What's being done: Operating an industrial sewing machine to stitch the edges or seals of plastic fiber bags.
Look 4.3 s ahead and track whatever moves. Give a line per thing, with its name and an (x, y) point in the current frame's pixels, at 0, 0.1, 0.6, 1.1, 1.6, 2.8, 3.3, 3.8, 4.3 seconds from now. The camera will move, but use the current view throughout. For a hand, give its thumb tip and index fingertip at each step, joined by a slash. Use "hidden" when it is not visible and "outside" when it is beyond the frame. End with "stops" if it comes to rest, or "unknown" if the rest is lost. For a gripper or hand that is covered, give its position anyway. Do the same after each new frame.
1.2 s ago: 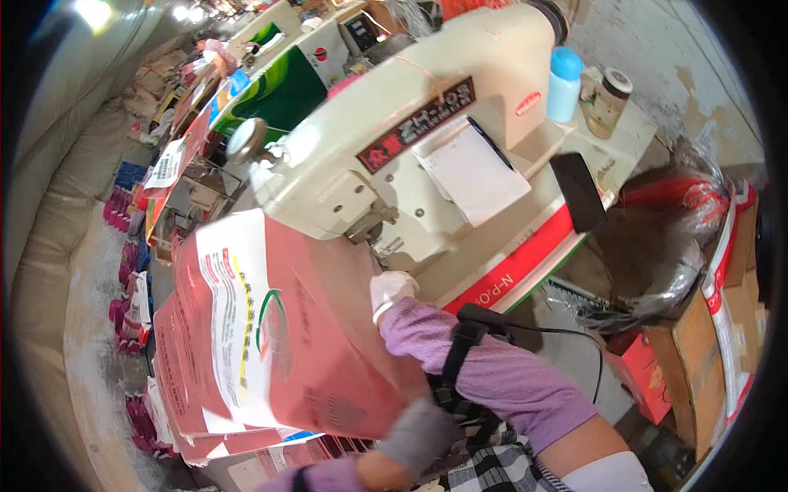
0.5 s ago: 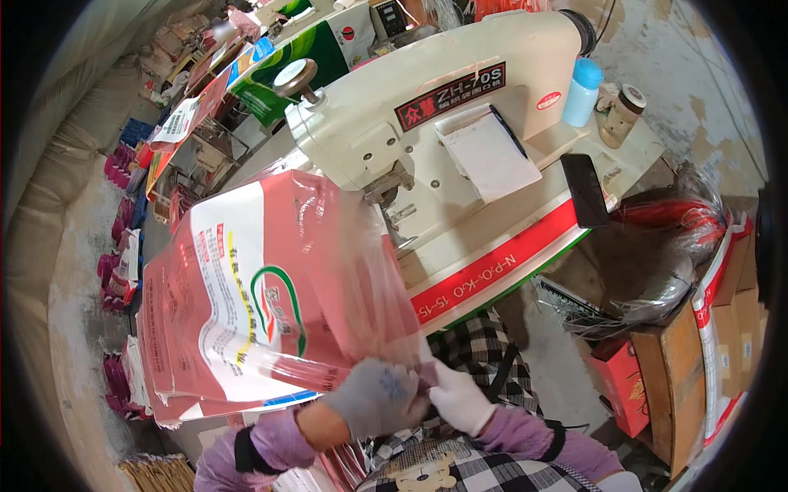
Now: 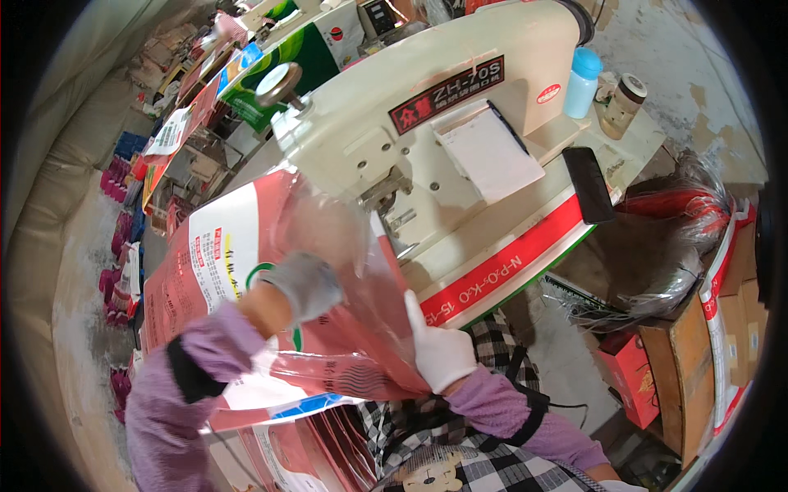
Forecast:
red and white plastic fiber bag with clear liner: (277, 295) (290, 288) (299, 276) (243, 311) (243, 350) (220, 310) (214, 446) (266, 475) (236, 459)
red and white plastic fiber bag with clear liner: hidden hidden hidden hidden (221, 244) (221, 244) (221, 244) (221, 244) (232, 308)
left hand: (318, 302)/(324, 302) (296, 281)/(298, 284) (224, 354)/(195, 266) (106, 407)/(96, 396) (362, 256)/(361, 247) (235, 402)/(226, 395) outside outside (352, 328)/(343, 323)
right hand: (426, 335)/(417, 286) (419, 317)/(411, 271) (406, 291)/(405, 254) (385, 419)/(383, 401) (424, 408)/(446, 405) (329, 366)/(328, 355) (276, 399)/(247, 389) (319, 413)/(315, 403) (374, 402)/(378, 400)

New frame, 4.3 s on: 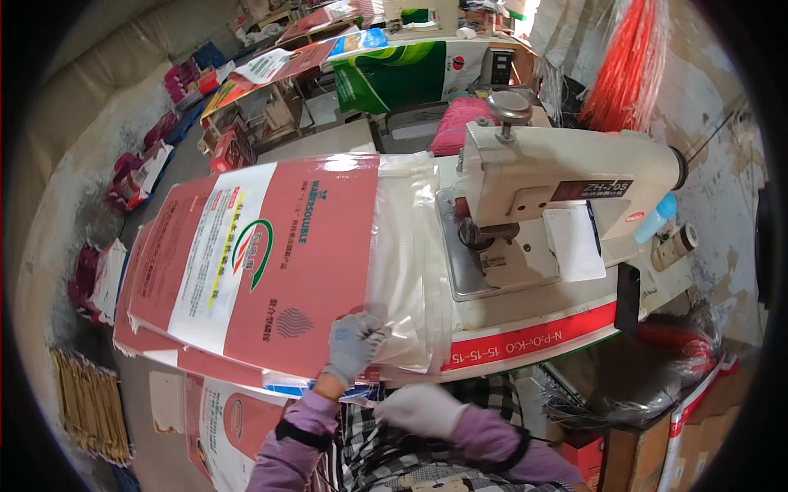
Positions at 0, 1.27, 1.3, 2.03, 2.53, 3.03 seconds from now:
red and white plastic fiber bag with clear liner: (265, 258) (269, 255) (261, 257) (270, 308) (261, 312) (212, 338)
left hand: (388, 335)/(380, 326) (339, 323)/(341, 318) (340, 323)/(340, 316) (281, 457)/(279, 451) (250, 447)/(243, 454) (151, 218)/(154, 203)
right hand: (386, 412)/(385, 412) (344, 341)/(351, 331) (334, 341)/(342, 334) (395, 276)/(402, 265) (411, 272)/(410, 265) (332, 422)/(321, 404)

